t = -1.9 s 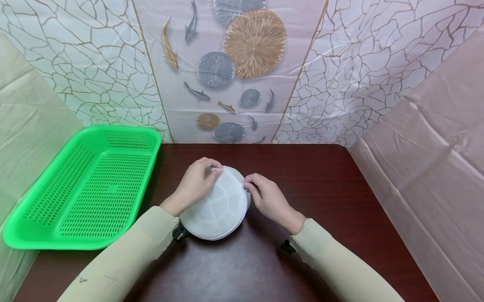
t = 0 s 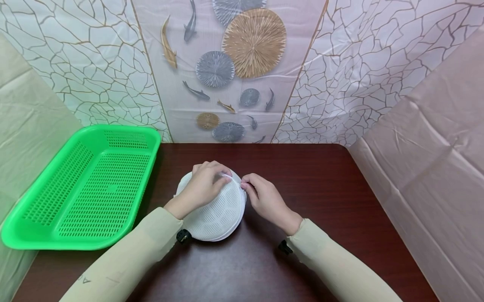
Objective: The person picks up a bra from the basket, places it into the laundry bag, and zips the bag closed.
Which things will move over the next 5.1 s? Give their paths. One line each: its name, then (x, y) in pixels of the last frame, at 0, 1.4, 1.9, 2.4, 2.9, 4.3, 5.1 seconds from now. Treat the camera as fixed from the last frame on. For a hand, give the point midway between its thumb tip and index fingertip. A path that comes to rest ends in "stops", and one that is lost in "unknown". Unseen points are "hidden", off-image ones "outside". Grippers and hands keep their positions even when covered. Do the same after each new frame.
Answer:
left hand: (236, 177) (227, 172) (220, 168) (225, 168) (238, 181) (232, 174) (226, 169)

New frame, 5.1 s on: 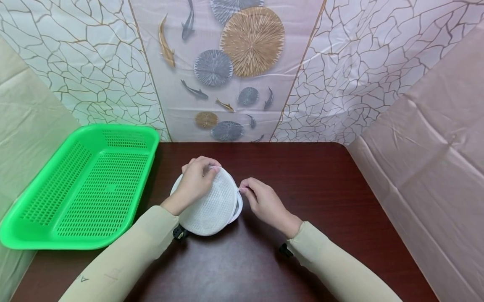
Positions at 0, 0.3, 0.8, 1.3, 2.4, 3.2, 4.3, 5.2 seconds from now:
left hand: (225, 168) (223, 167) (234, 174) (238, 183) (231, 174) (227, 172) (235, 179) (233, 179)

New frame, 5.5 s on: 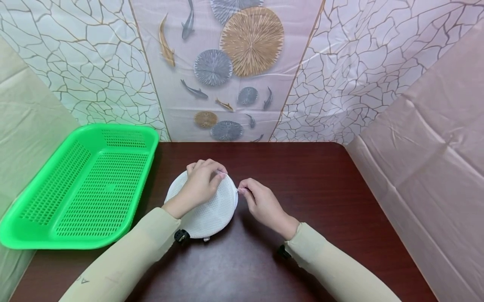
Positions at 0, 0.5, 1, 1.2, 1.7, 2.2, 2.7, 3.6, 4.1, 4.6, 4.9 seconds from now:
left hand: (231, 175) (229, 173) (225, 169) (223, 167) (219, 166) (232, 173) (239, 184) (237, 184) (237, 184) (232, 180) (229, 176)

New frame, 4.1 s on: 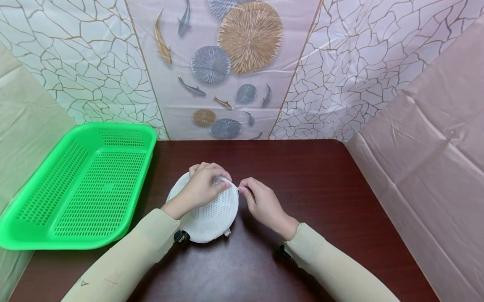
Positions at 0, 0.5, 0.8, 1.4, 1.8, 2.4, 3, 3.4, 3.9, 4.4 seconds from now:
left hand: (236, 183) (231, 179) (228, 174) (222, 169) (218, 167) (224, 167) (236, 181) (234, 182) (231, 179) (228, 173)

